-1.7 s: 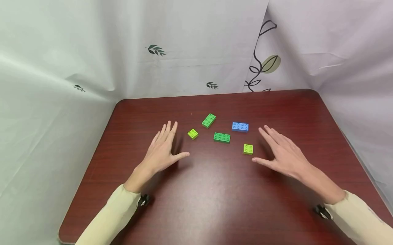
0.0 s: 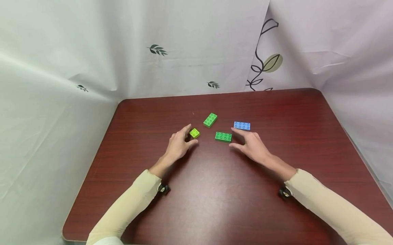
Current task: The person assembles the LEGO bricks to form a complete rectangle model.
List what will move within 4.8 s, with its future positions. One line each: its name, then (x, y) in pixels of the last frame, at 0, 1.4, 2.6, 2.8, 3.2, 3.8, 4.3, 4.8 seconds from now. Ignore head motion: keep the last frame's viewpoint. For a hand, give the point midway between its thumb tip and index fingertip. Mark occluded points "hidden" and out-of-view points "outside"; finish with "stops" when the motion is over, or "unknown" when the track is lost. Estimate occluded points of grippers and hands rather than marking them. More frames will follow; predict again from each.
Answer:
small lime square brick: (195, 133) (198, 136) (207, 150) (208, 152) stops
dark green rectangular brick: (223, 137) (224, 138) (224, 150) (223, 151) (223, 154) stops
left hand: (191, 132) (195, 135) (206, 150) (207, 152) (208, 154) stops
right hand: (229, 137) (226, 138) (225, 149) (225, 151) (224, 154) stops

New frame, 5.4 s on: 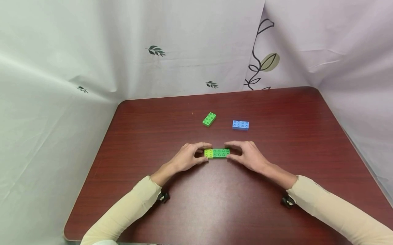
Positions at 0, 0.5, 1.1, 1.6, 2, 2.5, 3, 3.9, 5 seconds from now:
left hand: (208, 154) (208, 153) (208, 147) (208, 137) (206, 130) (202, 121) (203, 120) (205, 119) (207, 122)
right hand: (224, 151) (224, 149) (227, 144) (227, 138) (225, 132) (219, 125) (216, 118) (212, 114) (214, 117)

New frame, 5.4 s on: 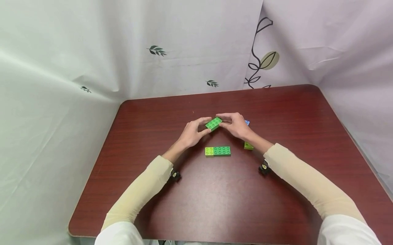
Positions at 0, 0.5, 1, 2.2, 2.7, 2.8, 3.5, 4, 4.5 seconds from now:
bright green rectangular brick: (214, 124) (214, 132) (214, 139) (213, 148) stops
left hand: (209, 124) (209, 132) (207, 139) (205, 148) stops
right hand: (215, 119) (217, 129) (218, 138) (216, 149) stops

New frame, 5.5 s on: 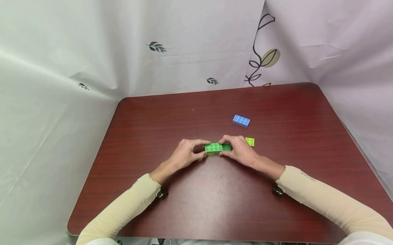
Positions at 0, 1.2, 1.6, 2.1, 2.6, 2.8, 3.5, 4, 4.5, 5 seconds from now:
small lime square brick: (250, 142) (250, 142) (250, 142) (250, 142) (250, 142) (250, 142) (250, 142) (251, 142) (248, 144) (240, 147)
right hand: (217, 150) (216, 148) (216, 149) (216, 148) (226, 137) (235, 132) (249, 139) (249, 142) (246, 145) (238, 148)

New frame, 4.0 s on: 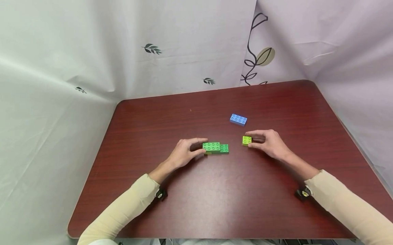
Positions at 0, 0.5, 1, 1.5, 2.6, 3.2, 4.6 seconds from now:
small lime square brick: (247, 141) (244, 142) (236, 146) (234, 147) hidden (233, 150) (233, 150)
right hand: (246, 141) (243, 143) (235, 146) (232, 148) unknown

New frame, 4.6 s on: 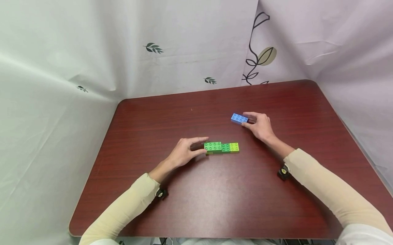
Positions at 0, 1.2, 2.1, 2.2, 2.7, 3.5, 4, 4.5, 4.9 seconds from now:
blue rectangular brick: (239, 119) (233, 128) (231, 143) stops
left hand: (205, 146) (205, 148) (206, 148) (206, 148) (205, 148) (206, 148) (206, 148) (215, 144) (221, 145)
right hand: (242, 118) (236, 128) (234, 144) stops

